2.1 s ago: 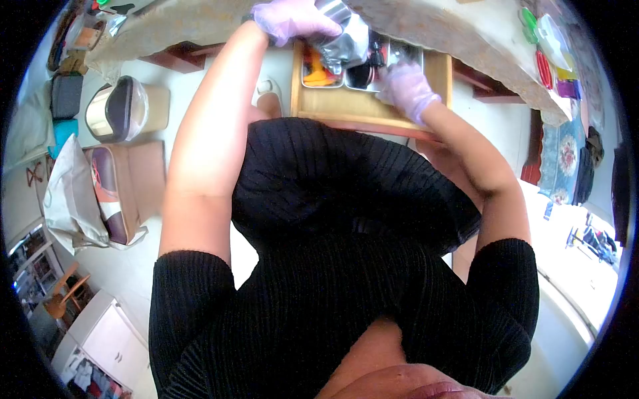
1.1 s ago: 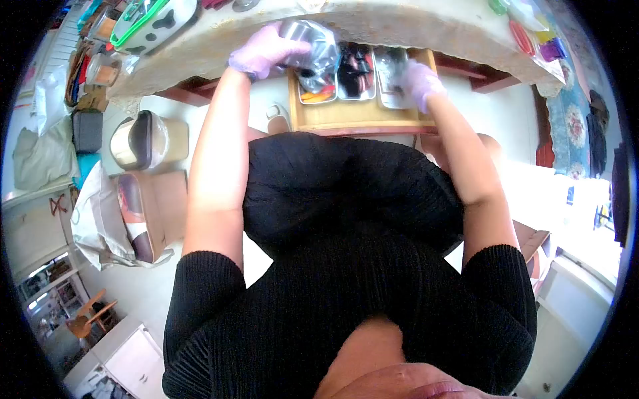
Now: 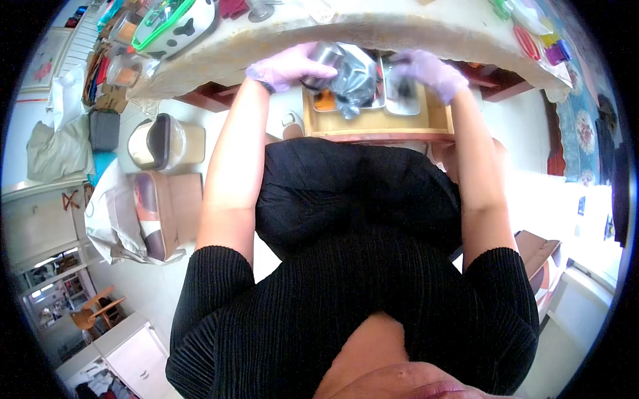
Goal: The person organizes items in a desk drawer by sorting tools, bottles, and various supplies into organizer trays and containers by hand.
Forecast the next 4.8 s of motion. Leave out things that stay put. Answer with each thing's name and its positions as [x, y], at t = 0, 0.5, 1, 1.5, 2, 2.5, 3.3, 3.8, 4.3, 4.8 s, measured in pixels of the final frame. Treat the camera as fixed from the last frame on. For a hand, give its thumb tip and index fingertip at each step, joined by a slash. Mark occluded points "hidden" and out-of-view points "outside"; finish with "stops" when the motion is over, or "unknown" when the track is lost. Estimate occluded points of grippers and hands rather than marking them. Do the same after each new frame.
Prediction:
stainless steel cup: [323, 60] [336, 48] [352, 54] [366, 63] [403, 80] [405, 77] hidden hidden hidden hidden
plastic bag of dark parts: [352, 80] [429, 72] [391, 70] [390, 62] [371, 74] [375, 72] [403, 77] [400, 76] [401, 79] [395, 77]
left hand: [336, 74]/[338, 56] [347, 45]/[349, 38] [362, 50]/[364, 49] [372, 58]/[375, 63] [385, 68]/[404, 79] [392, 90]/[386, 82] [397, 109]/[392, 105] [410, 120]/[403, 113] [417, 121]/[423, 107] [401, 102]/[400, 98]
right hand: [393, 75]/[394, 58] [437, 56]/[429, 53] [396, 78]/[395, 58] [405, 69]/[401, 57] [396, 88]/[400, 90] [399, 87]/[413, 75] [420, 78]/[428, 80] [400, 96]/[408, 77] [434, 94]/[410, 64] [432, 90]/[409, 62]

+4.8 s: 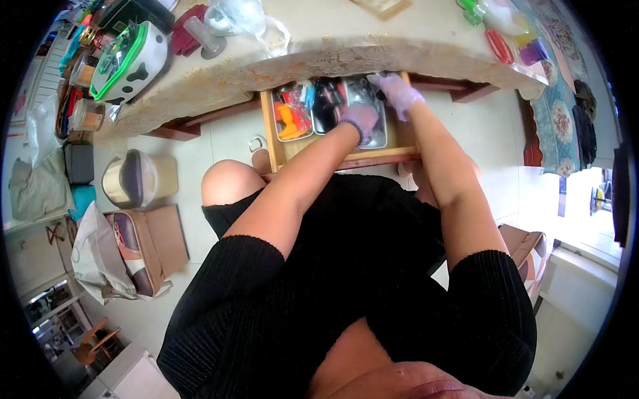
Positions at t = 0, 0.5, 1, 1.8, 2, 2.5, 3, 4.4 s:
stainless steel cup: hidden hidden hidden [373, 88] [369, 125] [366, 128] stops
plastic bag of dark parts: [359, 95] [359, 101] [361, 111] [363, 128] [361, 106] stops
small green bottle with white cap: [473, 13] [473, 13] [473, 13] [473, 13] [473, 13] [473, 13] [473, 13] [326, 63]
left hand: [367, 121]/[365, 118] [369, 140]/[371, 127] [372, 139]/[369, 123] [355, 149]/[354, 148] [356, 143]/[357, 141] [363, 139]/[360, 116] [359, 127]/[366, 111] [326, 47]/[332, 39]
right hand: [398, 108]/[373, 80] [381, 105]/[363, 75] [344, 99]/[341, 93] [374, 94]/[374, 91] [362, 134]/[379, 123] [370, 140]/[377, 127] [376, 99]/[386, 96] [460, 2]/outside

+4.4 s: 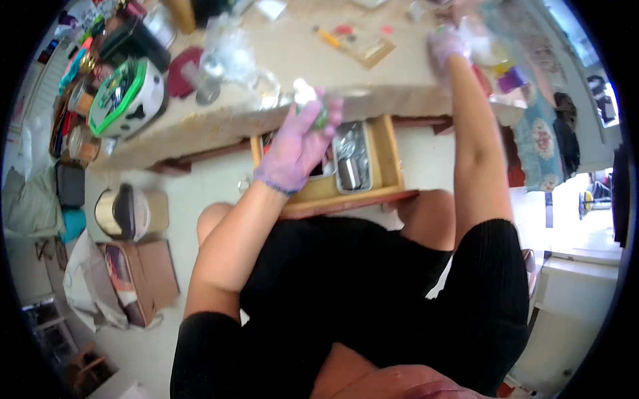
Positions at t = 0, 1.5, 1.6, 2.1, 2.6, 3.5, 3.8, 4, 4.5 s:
small green bottle with white cap: [313, 108] [321, 114] [320, 119] [330, 136] [310, 116] [297, 111] [296, 113] [295, 120] [300, 120]
green and white plug-in device: hidden [344, 130] [342, 130] [374, 126] [337, 113] [295, 93] stops
left hand: [313, 103]/[318, 93] [333, 137]/[335, 134] [337, 139]/[336, 136] [334, 129]/[343, 131] [303, 120]/[321, 99] [287, 108]/[307, 90] [277, 96]/[307, 86] [276, 96]/[310, 87] [277, 97]/[296, 81]
right hand: [440, 39]/[445, 34] [345, 140]/[359, 129] [352, 139]/[356, 134] [365, 153]/[374, 132] [369, 127]/[360, 117] [358, 185]/[358, 162] [348, 141]/[349, 140] [327, 120]/[327, 104] [339, 133]/[340, 128]

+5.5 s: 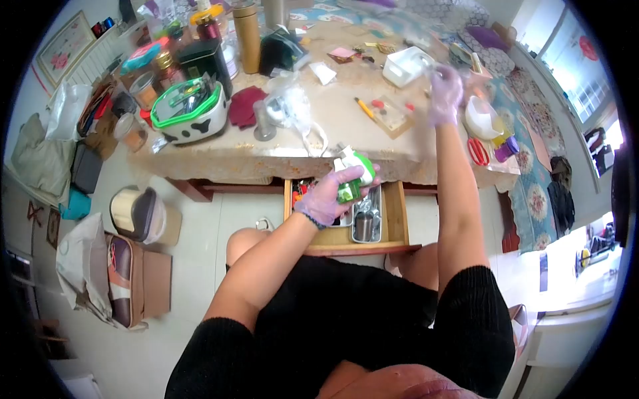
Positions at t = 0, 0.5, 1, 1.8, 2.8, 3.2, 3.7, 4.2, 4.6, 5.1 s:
small green bottle with white cap: [346, 189] [349, 179] hidden hidden [277, 218] [273, 190] [285, 188] [289, 186] [293, 179] [296, 181]
green and white plug-in device: [356, 168] [359, 157] [401, 148] [347, 233] [290, 238] [281, 214] [293, 212] [295, 210] [298, 202] [301, 204]
white plastic bin with handle slots: [408, 66] [407, 63] [368, 182] [361, 257] [292, 244] [283, 226] [294, 226] [295, 226] [297, 221] [301, 221]
clear light bulb: hidden hidden [383, 208] [376, 277] [310, 270] [296, 251] [303, 251] [305, 248] [309, 239] [311, 243]
yellow utility knife: [364, 108] [364, 108] [364, 108] [364, 108] [364, 108] [364, 108] [364, 108] [376, 84] [411, 78] [404, 67]
left hand: [360, 170]/[366, 159] [359, 157]/[366, 148] [394, 167]/[410, 127] [332, 238]/[348, 216] [279, 242]/[286, 225] [262, 218]/[279, 211] [271, 216]/[293, 212] [275, 215]/[296, 212] [279, 208]/[297, 207] [282, 209]/[300, 206]
right hand: [434, 73]/[438, 68] [402, 75]/[405, 70] [406, 221]/[399, 216] [400, 293]/[401, 290] [362, 294]/[356, 269] [378, 230]/[381, 215] [373, 162]/[379, 163] [390, 107]/[386, 99] [418, 80]/[415, 82] [426, 103]/[425, 101]

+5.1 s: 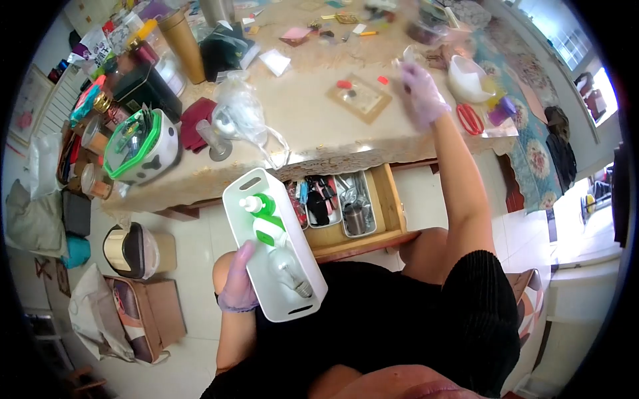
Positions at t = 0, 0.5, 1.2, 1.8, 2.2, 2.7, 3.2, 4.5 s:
small green bottle with white cap: [258, 204] [259, 217] [256, 220] [263, 218] [261, 218] [264, 213] stops
green and white plug-in device: [269, 230] [274, 241] [273, 247] [277, 243] [275, 243] [277, 240] stops
white plastic bin with handle slots: [275, 245] [277, 255] [275, 261] [281, 256] [279, 256] stops
small white stick: [399, 64] [430, 92] [422, 112] [403, 129] [446, 98] hidden hidden hidden
right hand: [400, 73]/[399, 70] [435, 114]/[405, 86] [428, 131]/[399, 98] [410, 139]/[397, 115] [447, 100]/[450, 102] [404, 77]/[403, 77] [396, 68]/[395, 68] [352, 61]/[353, 62]

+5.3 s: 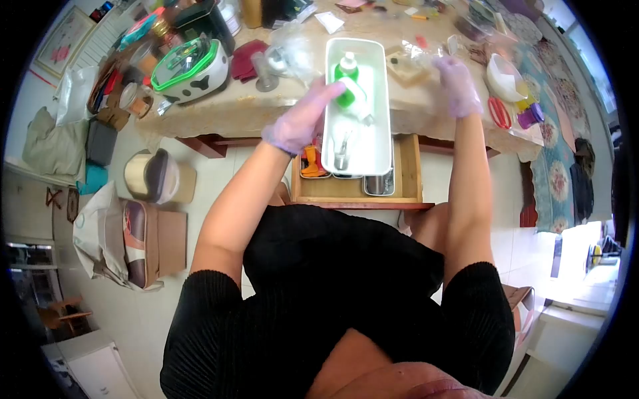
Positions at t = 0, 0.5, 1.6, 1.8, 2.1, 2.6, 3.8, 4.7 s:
small green bottle with white cap: [346, 68] hidden hidden hidden hidden hidden [356, 35] [356, 35]
green and white plug-in device: [349, 97] hidden hidden hidden hidden [361, 53] stops
white plastic bin with handle slots: [356, 107] [374, 74] [374, 68] stops
clear light bulb: [343, 143] hidden hidden hidden hidden hidden [367, 80] [367, 80]
small clear plastic bag: [417, 58] [434, 79] [353, 125] [370, 137] [380, 155] [377, 146] [378, 153] [378, 153]
small red plastic piece: [420, 42] hidden [339, 129] [355, 133] [362, 136] hidden hidden hidden
left hand: [347, 83]/[352, 77] [372, 36]/[370, 37] [356, 131]/[360, 133] [371, 134]/[370, 136] [377, 143]/[370, 131] [355, 120]/[356, 111] [337, 106]/[344, 105] [354, 101]/[357, 98]
right hand: [431, 64]/[435, 67] [453, 80]/[449, 84] [385, 153]/[385, 154] [393, 138]/[386, 137] [384, 145]/[378, 139] [388, 145]/[381, 139] [380, 193]/[379, 190] outside

